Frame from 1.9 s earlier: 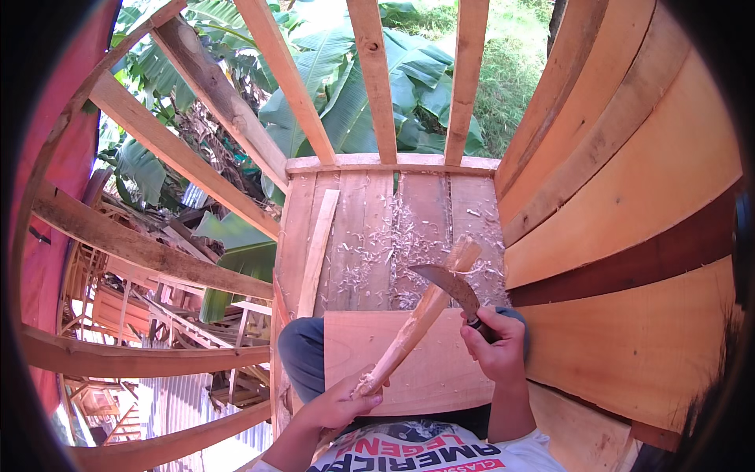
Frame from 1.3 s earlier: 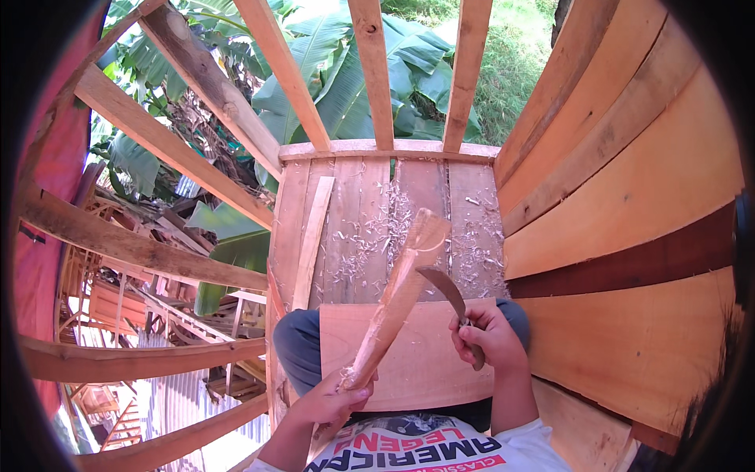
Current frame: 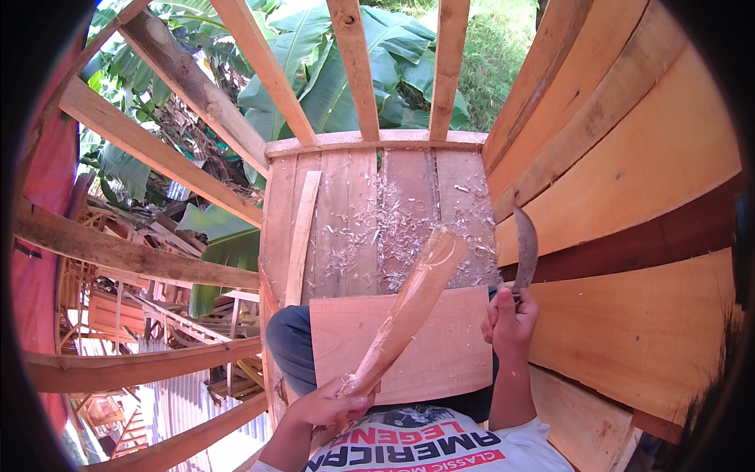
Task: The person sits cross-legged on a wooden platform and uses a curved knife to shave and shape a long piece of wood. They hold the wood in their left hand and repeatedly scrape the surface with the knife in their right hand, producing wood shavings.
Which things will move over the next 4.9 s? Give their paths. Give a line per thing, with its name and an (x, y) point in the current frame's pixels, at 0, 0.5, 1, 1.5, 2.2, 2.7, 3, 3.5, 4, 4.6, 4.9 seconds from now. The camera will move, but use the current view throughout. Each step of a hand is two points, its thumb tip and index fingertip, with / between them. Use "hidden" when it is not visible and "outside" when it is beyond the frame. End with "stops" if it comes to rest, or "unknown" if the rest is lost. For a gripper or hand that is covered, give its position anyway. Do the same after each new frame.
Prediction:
long rough piece of wood: (402, 322) (396, 319) (398, 326) (396, 336) (396, 333) (399, 328) (392, 326) (391, 329) (405, 328) (375, 324) (369, 318)
curved knife: (527, 254) (448, 291) (447, 292) (541, 244) (448, 295) (441, 305) (445, 287) (415, 322) (457, 286) (507, 264) (447, 295)
left hand: (367, 401)/(377, 394) (363, 395)/(367, 383) (368, 397)/(369, 384) (362, 406)/(370, 396) (364, 401)/(368, 389) (367, 397)/(371, 384) (361, 400)/(367, 386) (361, 400)/(367, 387) (369, 397)/(376, 385) (355, 394)/(373, 390) (353, 385)/(357, 376)
right hand: (507, 283)/(495, 306) (448, 328)/(447, 336) (447, 327)/(446, 335) (499, 279)/(501, 294) (448, 328)/(454, 333) (444, 339)/(448, 341) (448, 325)/(449, 330) (431, 351)/(435, 355) (444, 312)/(452, 314) (479, 282)/(485, 288) (438, 327)/(448, 333)

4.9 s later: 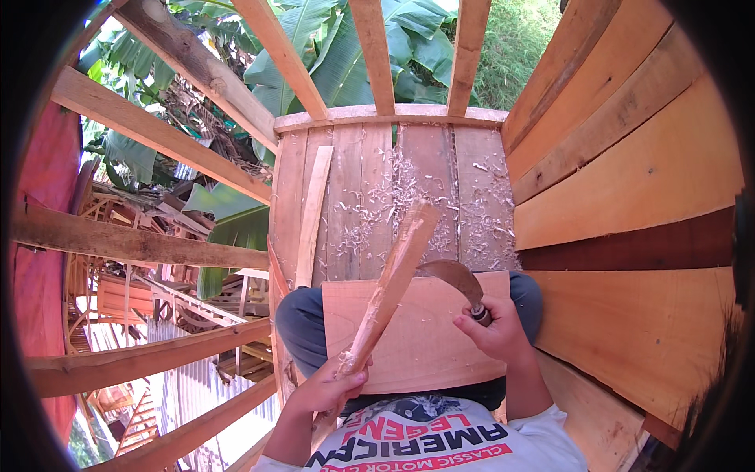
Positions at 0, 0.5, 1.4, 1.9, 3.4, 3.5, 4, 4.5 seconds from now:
long rough piece of wood: (382, 304) (412, 311) (408, 318) (407, 320) (406, 322) (402, 323) (370, 312) (401, 321)
curved knife: (465, 282) (457, 262) (460, 271) (449, 289) (469, 281) (463, 284) (560, 221) (452, 275)
left hand: (365, 377)/(369, 365) (380, 393)/(385, 380) (379, 398)/(382, 385) (380, 392)/(381, 381) (372, 399)/(379, 385) (375, 398)/(378, 384) (356, 391)/(370, 382) (380, 398)/(379, 384)
right hand: (456, 316)/(465, 322) (454, 289)/(471, 299) (459, 283)/(472, 293) (444, 317)/(454, 318) (485, 316)/(480, 320) (475, 321)/(469, 323) (541, 251)/(533, 261) (455, 299)/(465, 297)

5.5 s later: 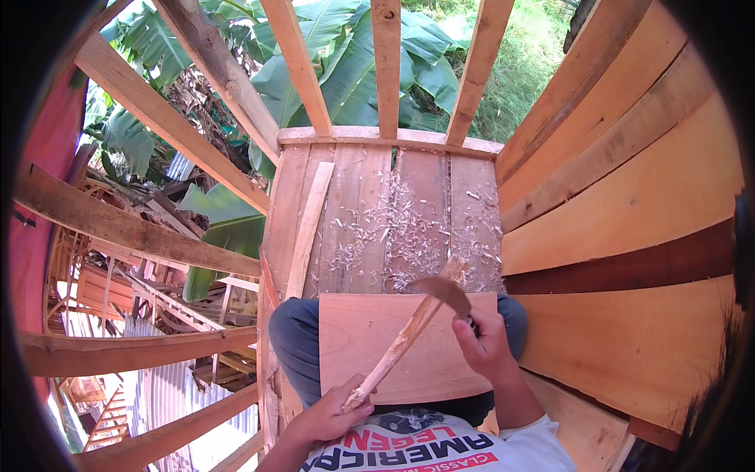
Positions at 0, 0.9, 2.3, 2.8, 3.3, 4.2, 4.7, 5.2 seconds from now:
long rough piece of wood: (405, 337) (402, 336) (418, 286) (410, 292) (418, 307) (402, 309) (370, 313) (399, 317)
curved knife: (453, 296) (445, 305) (493, 298) (471, 293) (481, 298) (473, 292) (523, 259) (463, 303)
left hand: (372, 407)/(373, 391) (373, 406)/(374, 393) (392, 368)/(366, 338) (385, 377)/(355, 348) (393, 395)/(365, 364) (376, 389)/(353, 361) (364, 397)/(337, 372) (379, 396)/(352, 364)
right hand: (451, 324)/(455, 328) (453, 324)/(457, 326) (495, 313)/(497, 326) (471, 307)/(500, 312) (474, 307)/(508, 301) (470, 307)/(500, 311) (512, 276)/(525, 293) (461, 317)/(492, 319)

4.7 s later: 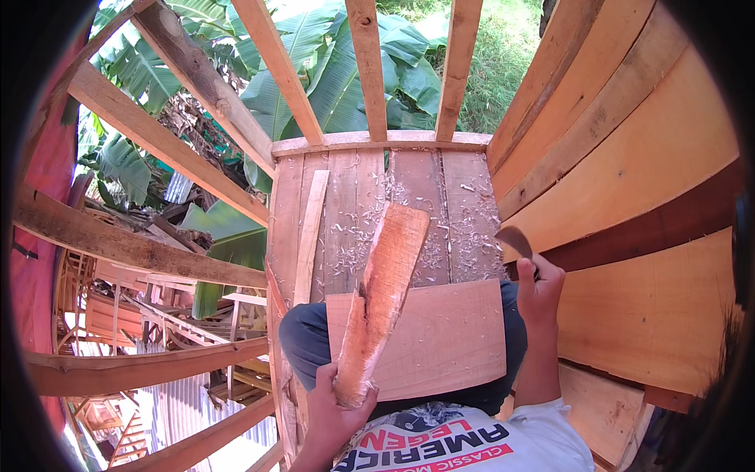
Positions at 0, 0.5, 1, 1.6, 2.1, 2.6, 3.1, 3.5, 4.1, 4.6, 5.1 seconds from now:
long rough piece of wood: (375, 309) (404, 310) (406, 317) (404, 320) (407, 324) (387, 322) (400, 321) (409, 324) (406, 328) (376, 320) (396, 323)
curved knife: (519, 243) (465, 291) (475, 275) (462, 297) (470, 289) (523, 238) (458, 293) (471, 287) (476, 272) (456, 277) (460, 286)
left hand: (376, 393)/(348, 370) (391, 390)/(361, 361) (395, 401)/(367, 372) (388, 398)/(362, 370) (393, 408)/(369, 376) (383, 404)/(358, 377) (391, 403)/(365, 373) (398, 410)/(374, 378) (395, 412)/(368, 382) (377, 395)/(348, 369) (387, 400)/(363, 371)
right hand: (510, 261)/(526, 277) (463, 304)/(494, 304) (486, 273)/(514, 281) (467, 311)/(485, 302) (469, 302)/(500, 297) (524, 252)/(536, 271) (462, 308)/(479, 298) (471, 298)/(502, 294) (481, 271)/(512, 277) (463, 287)/(486, 294) (464, 298)/(488, 298)

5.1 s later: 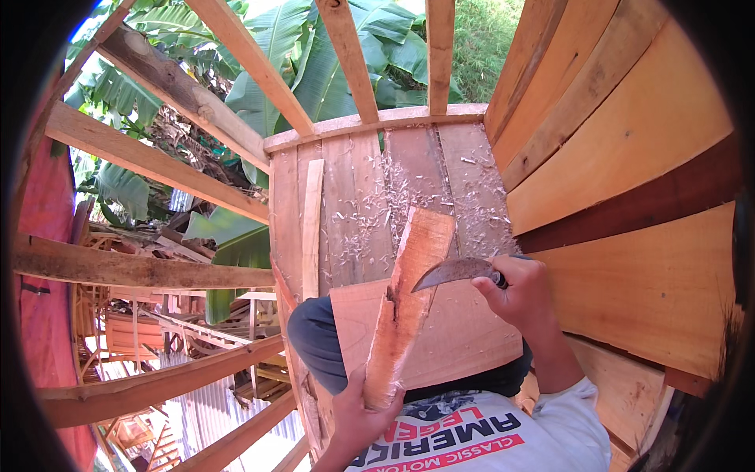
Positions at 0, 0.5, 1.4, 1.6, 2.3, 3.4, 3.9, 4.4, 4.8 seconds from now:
long rough piece of wood: (403, 312) (402, 320) (395, 311) (418, 331) (375, 301) (345, 303) (406, 273) (417, 248) (386, 275)
curved knife: (466, 268) (516, 220) (454, 265) (483, 197) (463, 253) (502, 226) (503, 256) (517, 236) (529, 235)
left hand: (400, 391)/(373, 364) (396, 395)/(370, 370) (392, 389)/(368, 359) (395, 402)/(372, 373) (376, 383)/(358, 359) (363, 383)/(342, 364) (412, 367)/(383, 339) (417, 342)/(380, 310) (372, 351)/(337, 321)
right hand: (470, 281)/(497, 278) (512, 241)/(529, 258) (459, 274)/(489, 269) (486, 228)/(507, 239) (465, 267)/(496, 273) (507, 240)/(518, 259) (502, 272)/(502, 296) (496, 270)/(499, 291) (506, 301)/(517, 277)

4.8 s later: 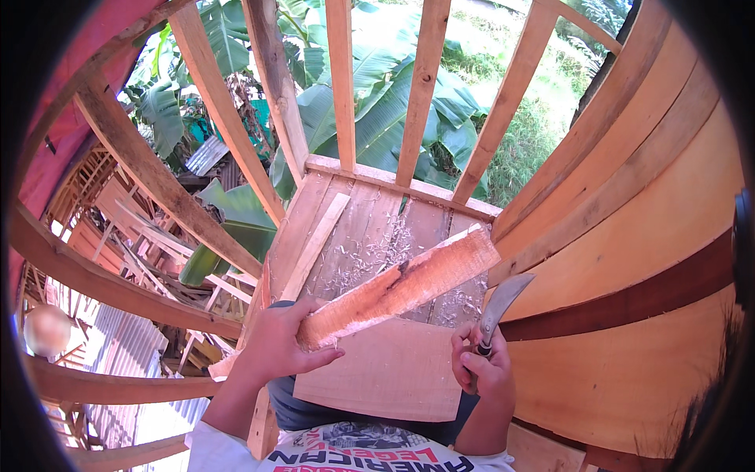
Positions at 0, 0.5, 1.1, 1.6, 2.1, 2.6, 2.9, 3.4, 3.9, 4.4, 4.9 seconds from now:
long rough piece of wood: (375, 299) (373, 307) (373, 309) (363, 310) (355, 316) (351, 318) (349, 320) (354, 321) (353, 320) (348, 318) (347, 318)
curved knife: (494, 308) (475, 307) (480, 308) (492, 310) (485, 310) (462, 313) (461, 314) (464, 317) (451, 320) (440, 321) (437, 322)
left hand: (338, 353)/(320, 318) (326, 350)/(320, 315) (320, 355)/(310, 322) (307, 355)/(298, 323) (300, 356)/(291, 327) (299, 358)/(290, 326) (295, 357)/(288, 327) (300, 361)/(290, 330) (299, 359)/(290, 328) (292, 358)/(280, 332) (289, 358)/(278, 331)
right hand: (460, 353)/(475, 337) (461, 341)/(456, 347) (473, 332)/(460, 348) (479, 334)/(463, 351) (480, 334)/(466, 352) (464, 339)/(455, 356) (467, 337)/(457, 354) (462, 341)/(449, 358) (456, 344)/(444, 359) (445, 344)/(438, 364) (449, 341)/(439, 363)

